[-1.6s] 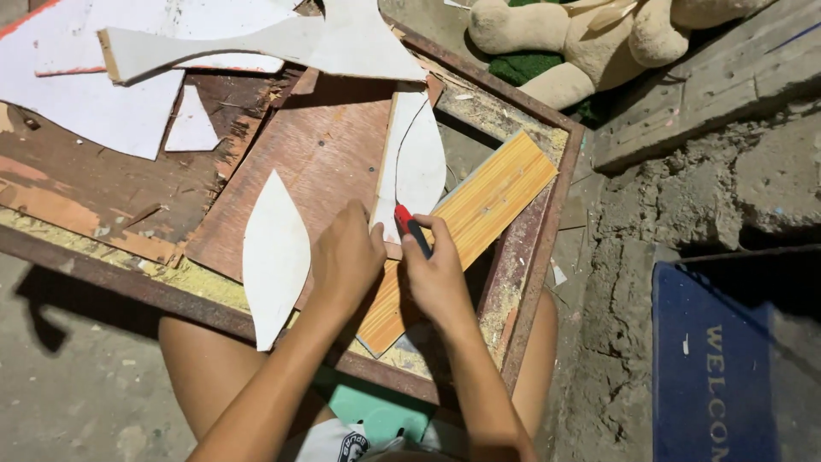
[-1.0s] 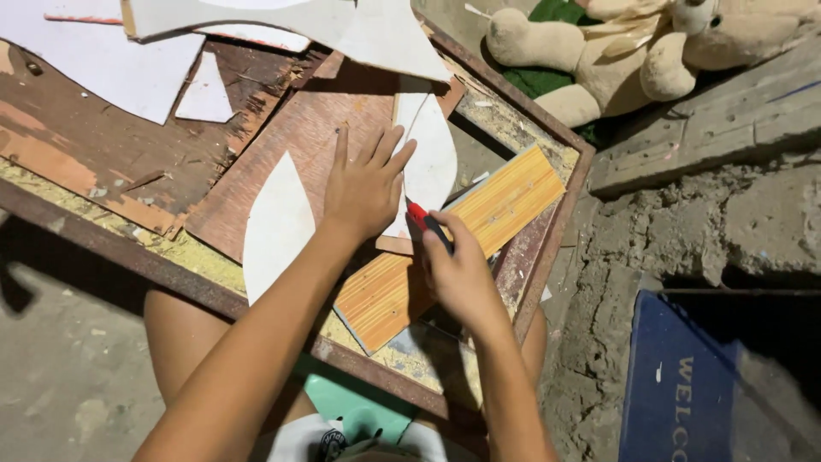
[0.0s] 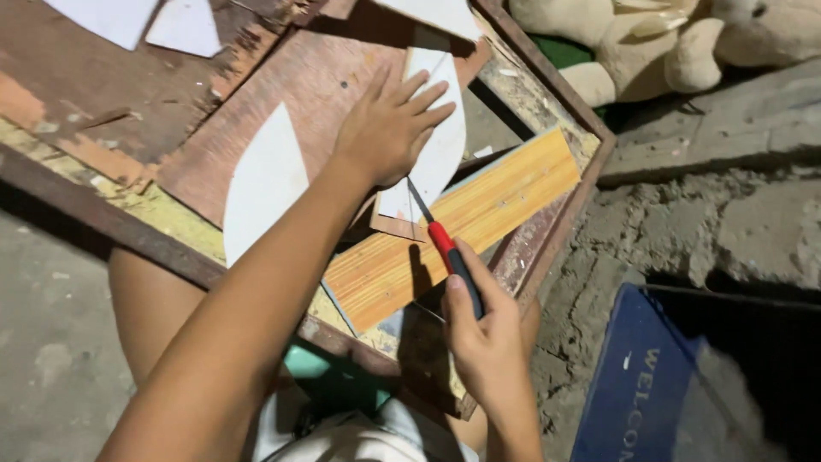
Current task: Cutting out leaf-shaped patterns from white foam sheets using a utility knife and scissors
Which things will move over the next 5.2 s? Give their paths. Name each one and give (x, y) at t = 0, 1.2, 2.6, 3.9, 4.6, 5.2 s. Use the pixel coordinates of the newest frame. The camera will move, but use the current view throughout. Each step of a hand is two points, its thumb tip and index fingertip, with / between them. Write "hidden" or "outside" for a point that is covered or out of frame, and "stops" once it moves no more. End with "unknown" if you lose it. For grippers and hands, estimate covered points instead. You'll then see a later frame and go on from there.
hand saw with red and black handle: (439, 236) (421, 191) (432, 206) (478, 281) (442, 214) (456, 250)
white leaf-shaped cutout with rough tip: (440, 144) (454, 127) (450, 143) (446, 156) (450, 137) (446, 143)
left hand: (443, 132)/(459, 106) (444, 137)/(464, 118) (459, 138)/(476, 116) stops
right hand: (455, 279)/(460, 240) (428, 215)/(431, 188) (435, 245)/(439, 208) (504, 328)/(499, 280) (459, 253)/(454, 219) (475, 290)/(472, 249)

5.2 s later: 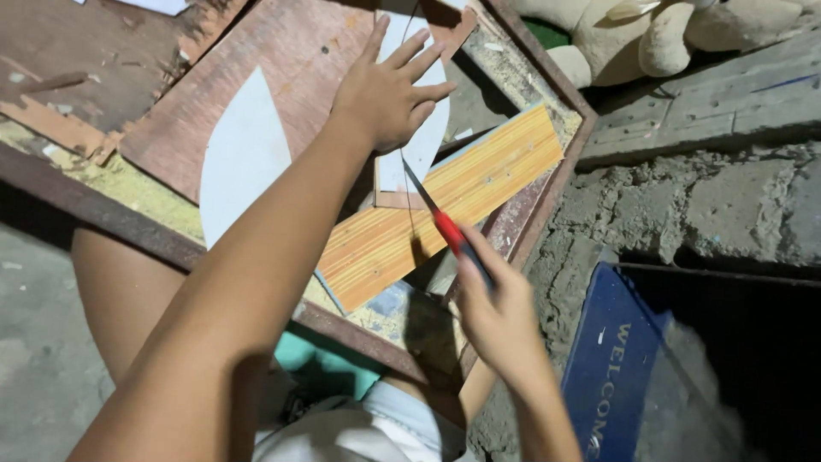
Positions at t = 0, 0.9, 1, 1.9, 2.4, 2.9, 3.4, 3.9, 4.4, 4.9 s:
hand saw with red and black handle: (444, 223) (430, 218) (429, 203) (410, 185) (447, 269) (414, 185) (420, 209) (421, 226) (431, 242) (416, 218)
left hand: (440, 109)/(458, 87) (441, 98)/(454, 75) (440, 99)/(453, 76) (441, 98)/(458, 70) (442, 98)/(457, 66) stops
right hand: (464, 263)/(460, 222) (447, 261)/(450, 218) (442, 239)/(442, 203) (424, 212)/(424, 185) (467, 325)/(467, 278) (421, 217)/(421, 183) (427, 240)/(425, 204) (429, 264)/(431, 225) (439, 286)/(446, 244) (420, 247)/(422, 208)

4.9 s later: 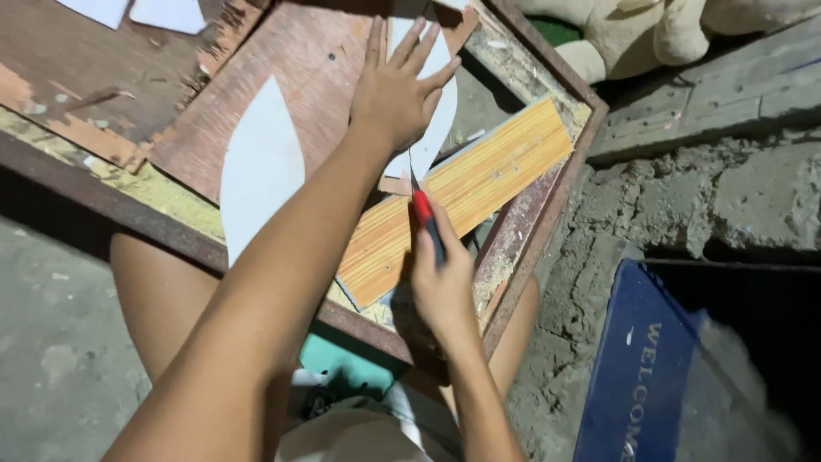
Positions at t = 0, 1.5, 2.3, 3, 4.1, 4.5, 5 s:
hand saw with red and black handle: (422, 205) (407, 324) (375, 324) (387, 335) (424, 350) (424, 377) (402, 331)
white leaf-shaped cutout with rough tip: (439, 105) (425, 199) (412, 197) (457, 206) (530, 235) (607, 262) (599, 298)
curved white offcut strip: (399, 92) (380, 184) (368, 194) (407, 201) (465, 219) (524, 208) (443, 193)
left hand: (447, 87)/(460, 53) (379, 284)/(381, 292) (360, 288)/(367, 282) (413, 319)/(390, 294) (446, 337)/(417, 306) (438, 356)/(414, 342) (407, 322)/(390, 306)
right hand: (427, 233)/(428, 196) (417, 332)/(408, 321) (404, 277)/(423, 245) (427, 273)/(452, 248) (484, 286)/(485, 275) (486, 321)/(516, 289) (450, 314)/(490, 279)

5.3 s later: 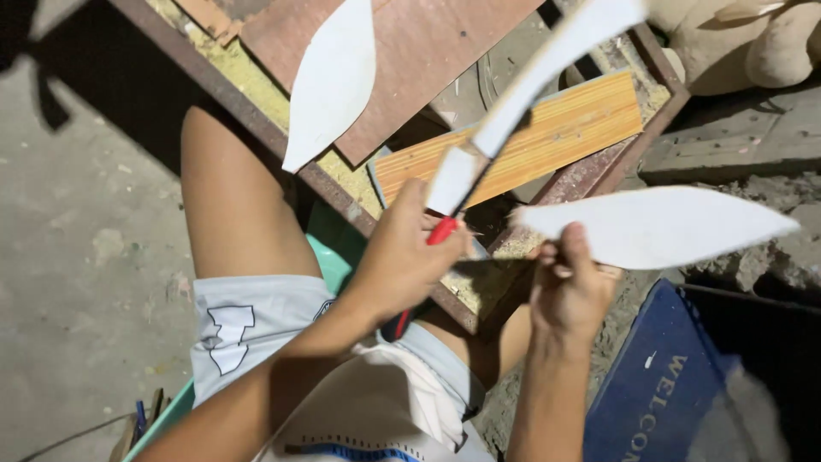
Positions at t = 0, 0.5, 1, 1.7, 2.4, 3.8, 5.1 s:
hand saw with red and black handle: (445, 228) outside outside (364, 3) (549, 151) (591, 241) (715, 228)
white leaf-shaped cutout with rough tip: (657, 227) (640, 193) outside (83, 23) (277, 89) (449, 146) (424, 96)
curved white offcut strip: (520, 96) outside outside stops
yellow wood-grain plank: (520, 141) (520, 141) (520, 141) (520, 141) (520, 141) (520, 141) (542, 176)
left hand: (462, 230)/(442, 205) (421, 63)/outside (311, 100)/(285, 91) (127, 82)/(164, 112) (320, 128)/(325, 125) (517, 195)/(531, 133) (436, 181)/(478, 156)
right hand: (571, 215)/(585, 220) (600, 207)/(609, 194) (455, 156)/(449, 175) (308, 142)/(345, 66) (492, 201)/(491, 187) (559, 289)/(544, 275) (666, 268)/(646, 261)

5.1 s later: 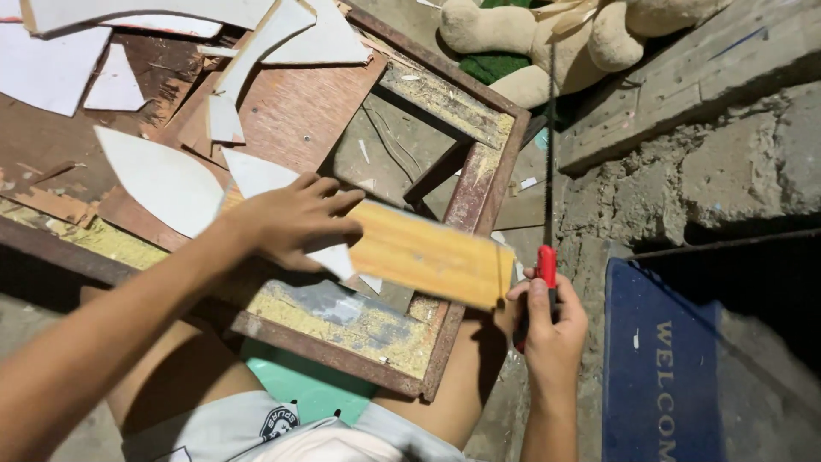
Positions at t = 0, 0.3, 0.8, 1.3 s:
hand saw with red and black handle: (548, 237) (528, 238) (458, 284) (432, 321)
white leaf-shaped cutout with rough tip: (285, 205) (290, 186) (308, 258) (262, 261)
yellow wood-grain plank: (391, 244) (375, 270) (328, 258) (328, 258)
left hand: (325, 270)/(354, 236) (307, 258)/(349, 227) (391, 238)/(353, 211) (357, 256)/(341, 244)
right hand: (537, 280)/(524, 277) (522, 279)/(507, 286) (457, 315)/(461, 306) (434, 366)/(429, 350)

